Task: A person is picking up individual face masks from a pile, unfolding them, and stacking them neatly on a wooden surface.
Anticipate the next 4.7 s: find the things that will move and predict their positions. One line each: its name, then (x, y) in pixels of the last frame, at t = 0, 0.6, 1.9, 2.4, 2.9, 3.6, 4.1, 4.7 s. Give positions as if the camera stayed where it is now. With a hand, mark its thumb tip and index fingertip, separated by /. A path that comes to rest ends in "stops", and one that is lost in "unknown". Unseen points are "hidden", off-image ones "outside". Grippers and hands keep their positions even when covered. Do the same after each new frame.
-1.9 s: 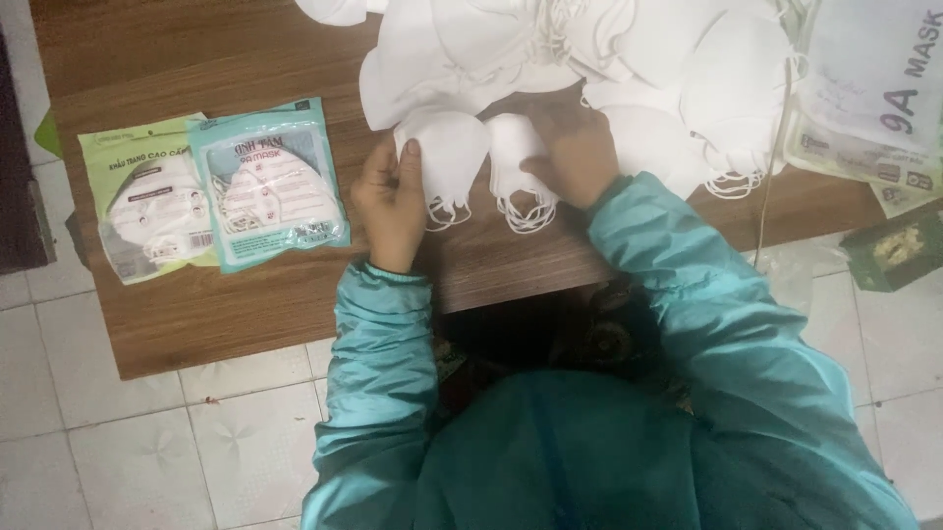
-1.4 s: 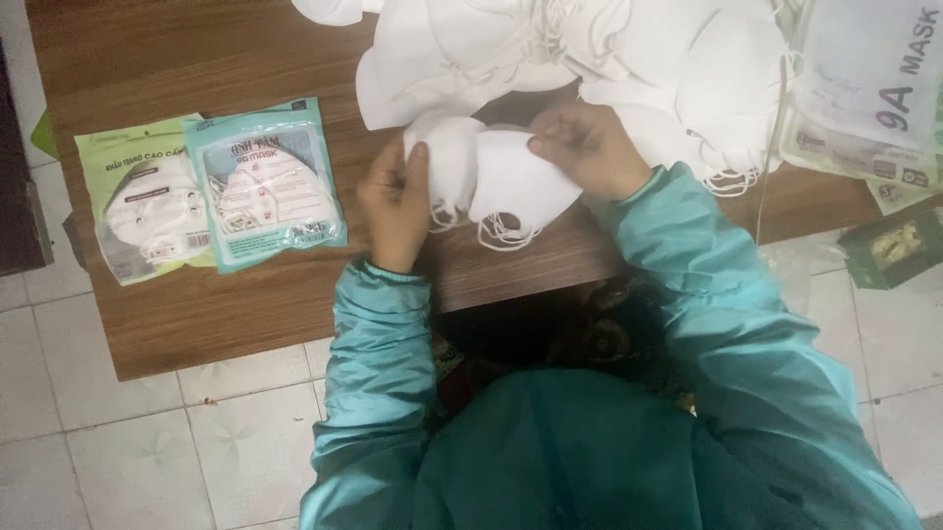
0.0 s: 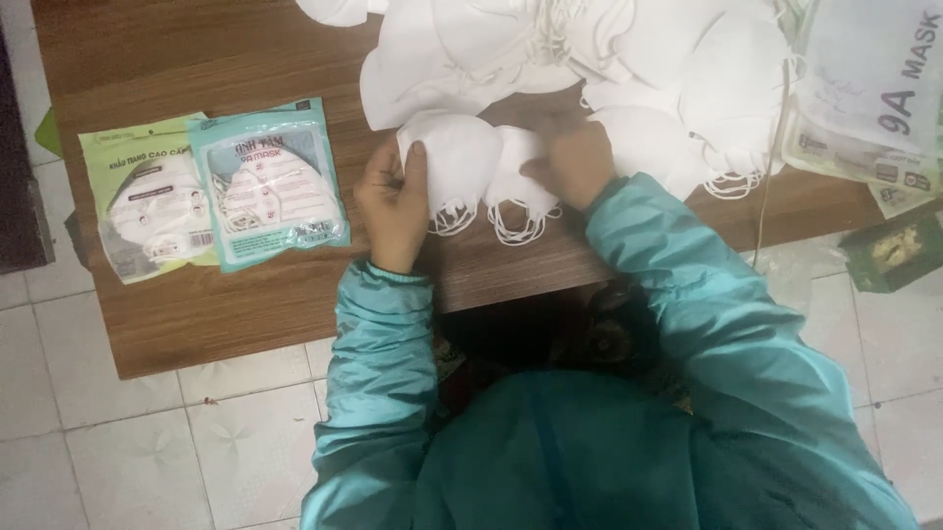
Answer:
stack of white face masks: (451, 162) (438, 153) (472, 176) (441, 165) (437, 162) (489, 195) (467, 179) (477, 222)
white folded face mask: (519, 171) (535, 148) (496, 179) (447, 163) hidden hidden hidden hidden
white folded face mask: hidden hidden hidden (520, 146) (529, 145) (505, 192) hidden hidden
left hand: (414, 144)/(418, 133) (407, 146)/(391, 126) (460, 171)/(423, 107) (417, 157)/(423, 138) (416, 151)/(412, 131) (479, 163)/(480, 155) (445, 151)/(446, 154) (443, 201)/(444, 183)
right hand: (517, 161)/(533, 130) (565, 127)/(563, 99) (516, 145)/(515, 125) (536, 156)/(519, 95) (549, 129)/(541, 106) (515, 164)/(499, 140) (602, 150)/(620, 121) (585, 158)/(610, 120)

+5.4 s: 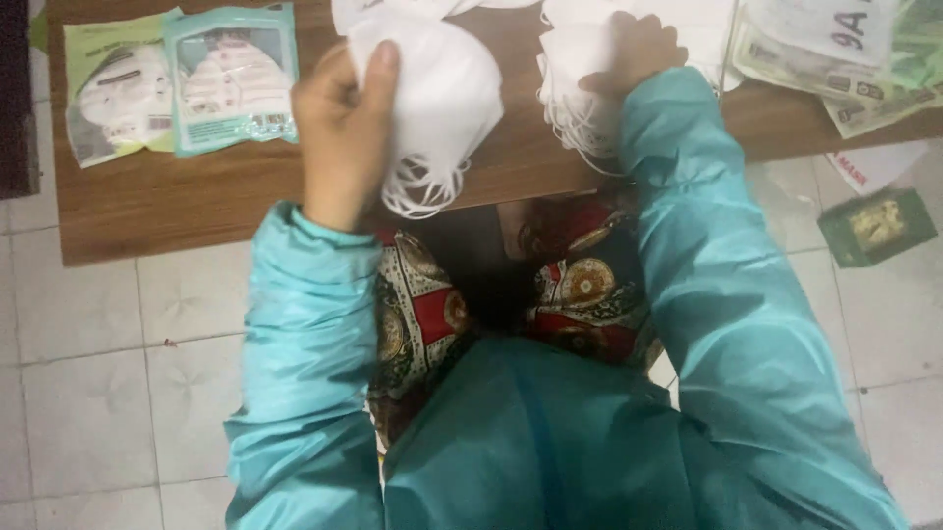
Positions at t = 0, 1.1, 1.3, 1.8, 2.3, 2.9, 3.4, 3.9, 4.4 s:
stack of white face masks: (430, 96) (467, 88) (460, 82) (468, 94) (476, 86) (471, 93) (465, 85) (473, 80) (472, 81)
white folded face mask: (581, 66) outside outside outside (469, 47) hidden hidden hidden hidden
white folded face mask: hidden hidden hidden hidden (576, 13) (573, 27) (507, 65) hidden hidden
left hand: (384, 55)/(397, 45) (434, 44)/(444, 57) (425, 41)/(432, 52) (429, 56)/(440, 64) (438, 43)/(454, 61) (435, 60)/(440, 61) (435, 53)/(447, 51) (435, 58)/(444, 52) (436, 62)/(440, 54)
right hand: (587, 81)/(620, 29) outside outside (581, 7)/outside (502, 70)/(513, 60) (607, 7)/outside (545, 40)/(545, 27) outside outside

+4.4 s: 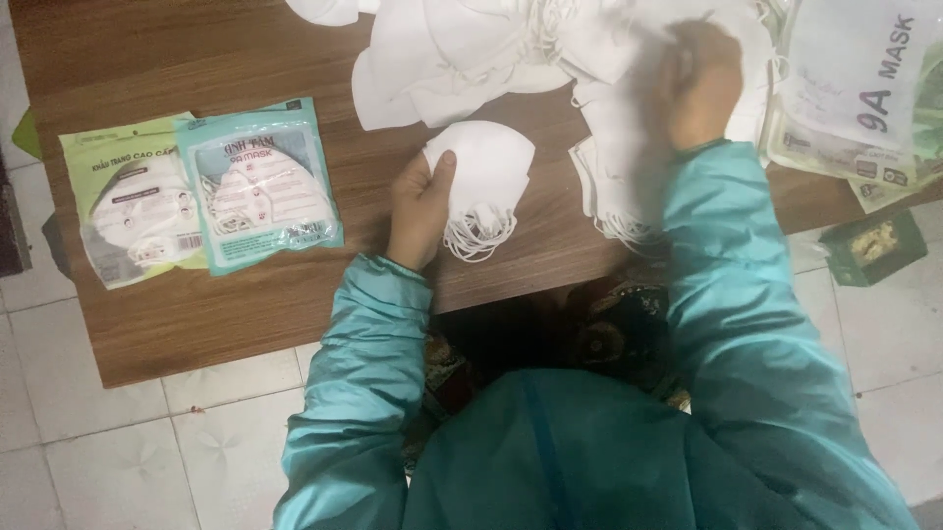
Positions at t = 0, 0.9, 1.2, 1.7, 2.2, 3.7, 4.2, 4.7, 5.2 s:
stack of white face masks: (482, 172) (480, 193) (482, 191) (481, 180) (473, 183) (484, 185) (475, 191) (474, 191) (486, 182)
white folded face mask: (648, 74) (509, 186) (510, 189) hidden hidden hidden hidden hidden hidden
white folded face mask: hidden hidden hidden (619, 126) (545, 178) hidden hidden hidden hidden
white folded face mask: hidden hidden hidden hidden hidden (589, 178) (528, 194) (526, 198) hidden
left hand: (450, 162)/(449, 149) (476, 171)/(494, 166) (489, 181)/(493, 170) (455, 174)/(421, 117) (468, 164)/(469, 148) (450, 161)/(446, 150) (479, 173)/(499, 175) (493, 187)/(509, 187) (444, 164)/(451, 145)
right hand: (674, 53)/(673, 27) (523, 155)/(518, 146) (516, 156)/(512, 142) (642, 125)/(651, 96) (557, 163)/(550, 142) (593, 154)/(595, 142) (526, 174)/(532, 160) (514, 184)/(521, 171) (618, 162)/(606, 126)

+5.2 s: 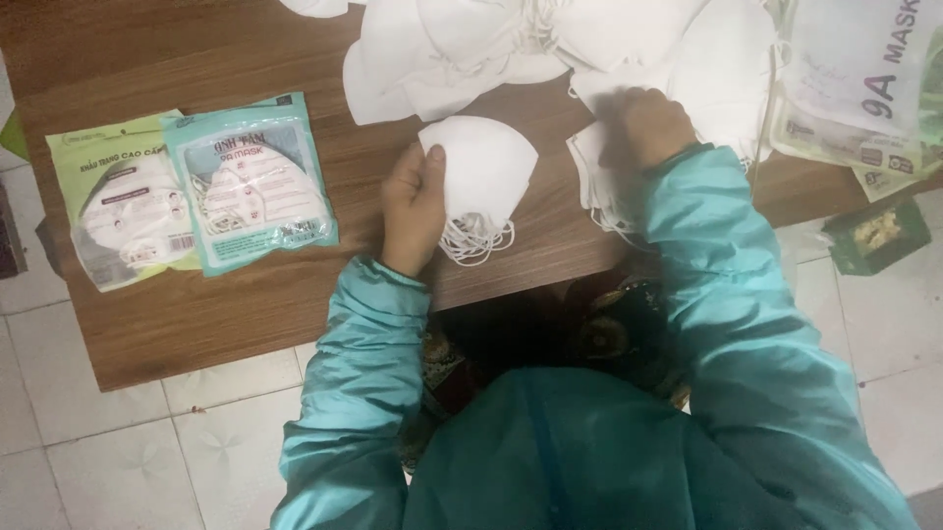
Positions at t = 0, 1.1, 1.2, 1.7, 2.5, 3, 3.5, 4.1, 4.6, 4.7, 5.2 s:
stack of white face masks: (480, 174) (480, 179) (480, 178) (480, 181) (480, 182) (480, 181) (475, 193) (471, 188) (468, 196) (468, 196) (470, 182)
white folded face mask: (607, 94) (607, 94) (607, 94) (607, 94) (603, 92) (606, 117) (541, 172) (576, 213) (505, 190) (504, 190) (476, 174)
left hand: (437, 156)/(443, 137) (450, 165)/(456, 147) (452, 163)/(457, 149) (454, 166)/(460, 149) (456, 167)/(461, 153) (455, 165)/(462, 154) (467, 172)/(474, 156) (444, 167)/(448, 149) (455, 170)/(465, 156) (461, 174)/(472, 159) (435, 163)/(440, 151)
right hand: (615, 150)/(603, 113) (617, 142)/(613, 124) (617, 140)/(607, 102) (615, 144)/(615, 122) (613, 134)/(596, 96) (622, 95)/(621, 75) (534, 161)/(537, 146) (580, 173)/(565, 168) (503, 163)/(501, 148) (501, 162)/(498, 149) (590, 127)/(600, 92)

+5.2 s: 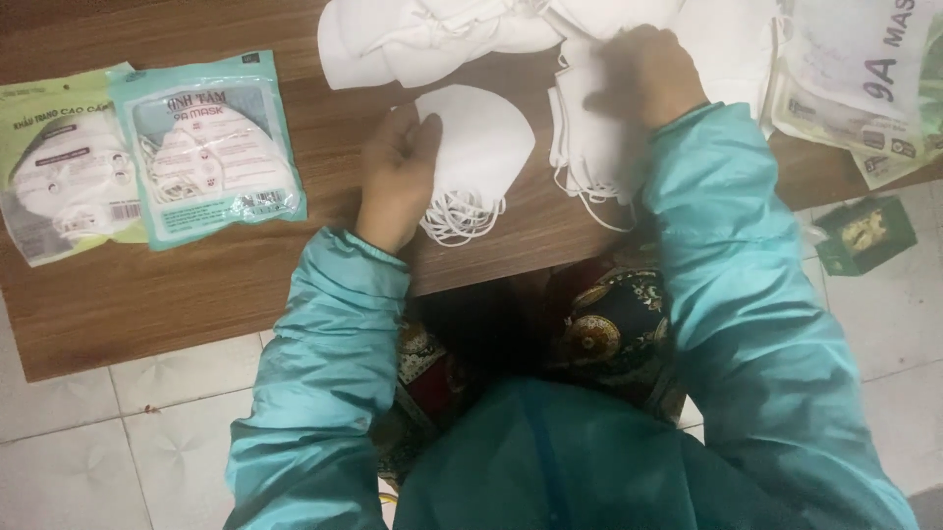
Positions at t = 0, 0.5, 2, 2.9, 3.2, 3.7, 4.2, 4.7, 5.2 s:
white folded face mask: hidden hidden (590, 112) (573, 118) (569, 119) (561, 119) (560, 94) (568, 91) (515, 144)
right hand: (597, 101)/(609, 63) (616, 68)/(613, 50) (596, 80)/(578, 56) (581, 72)/(586, 62) (575, 113)/(588, 76) (579, 109)/(566, 56) (568, 78)/(572, 53) (588, 73)/(569, 31) (519, 134)/(511, 107)

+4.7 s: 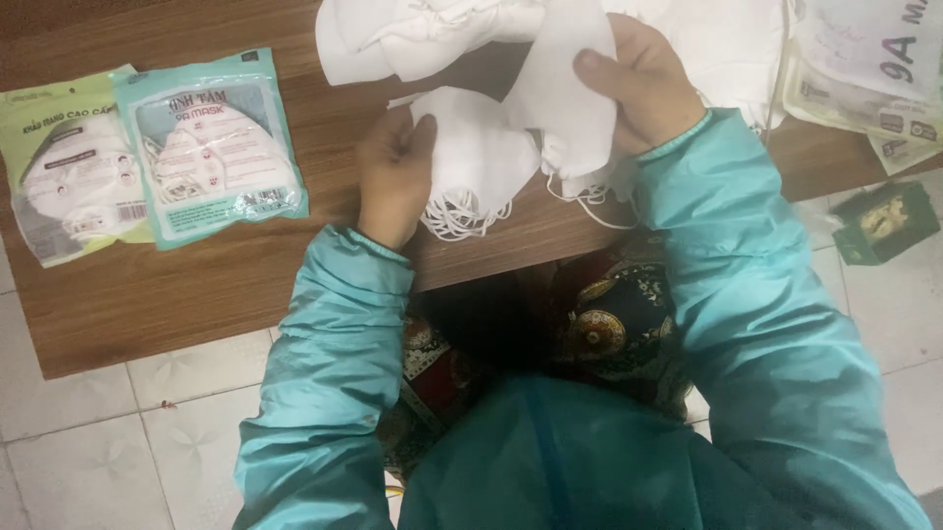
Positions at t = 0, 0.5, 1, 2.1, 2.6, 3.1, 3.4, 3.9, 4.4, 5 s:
white folded face mask: (566, 88) (513, 143) (501, 154) hidden hidden hidden hidden hidden hidden hidden
white folded face mask: hidden hidden hidden (569, 130) (573, 124) (590, 121) (522, 139) (497, 154) (478, 145) hidden
white folded face mask: hidden hidden hidden hidden hidden hidden hidden hidden (567, 142) (564, 80)
left hand: (429, 128)/(431, 112) (440, 128)/(447, 117) (457, 134)/(458, 113) (432, 129)/(432, 108) (423, 123)/(423, 105) (422, 123)/(425, 110) (438, 128)/(441, 109) (453, 133)/(453, 114) (437, 132)/(432, 99) (439, 134)/(428, 91)
right hand: (586, 69)/(566, 26) (517, 132)/(509, 104) (500, 144)/(496, 119) (577, 104)/(576, 59) (575, 98)/(572, 83) (584, 91)/(563, 56) (524, 109)/(515, 91) (505, 125)/(500, 108) (559, 128)/(555, 72) (568, 111)/(561, 65)

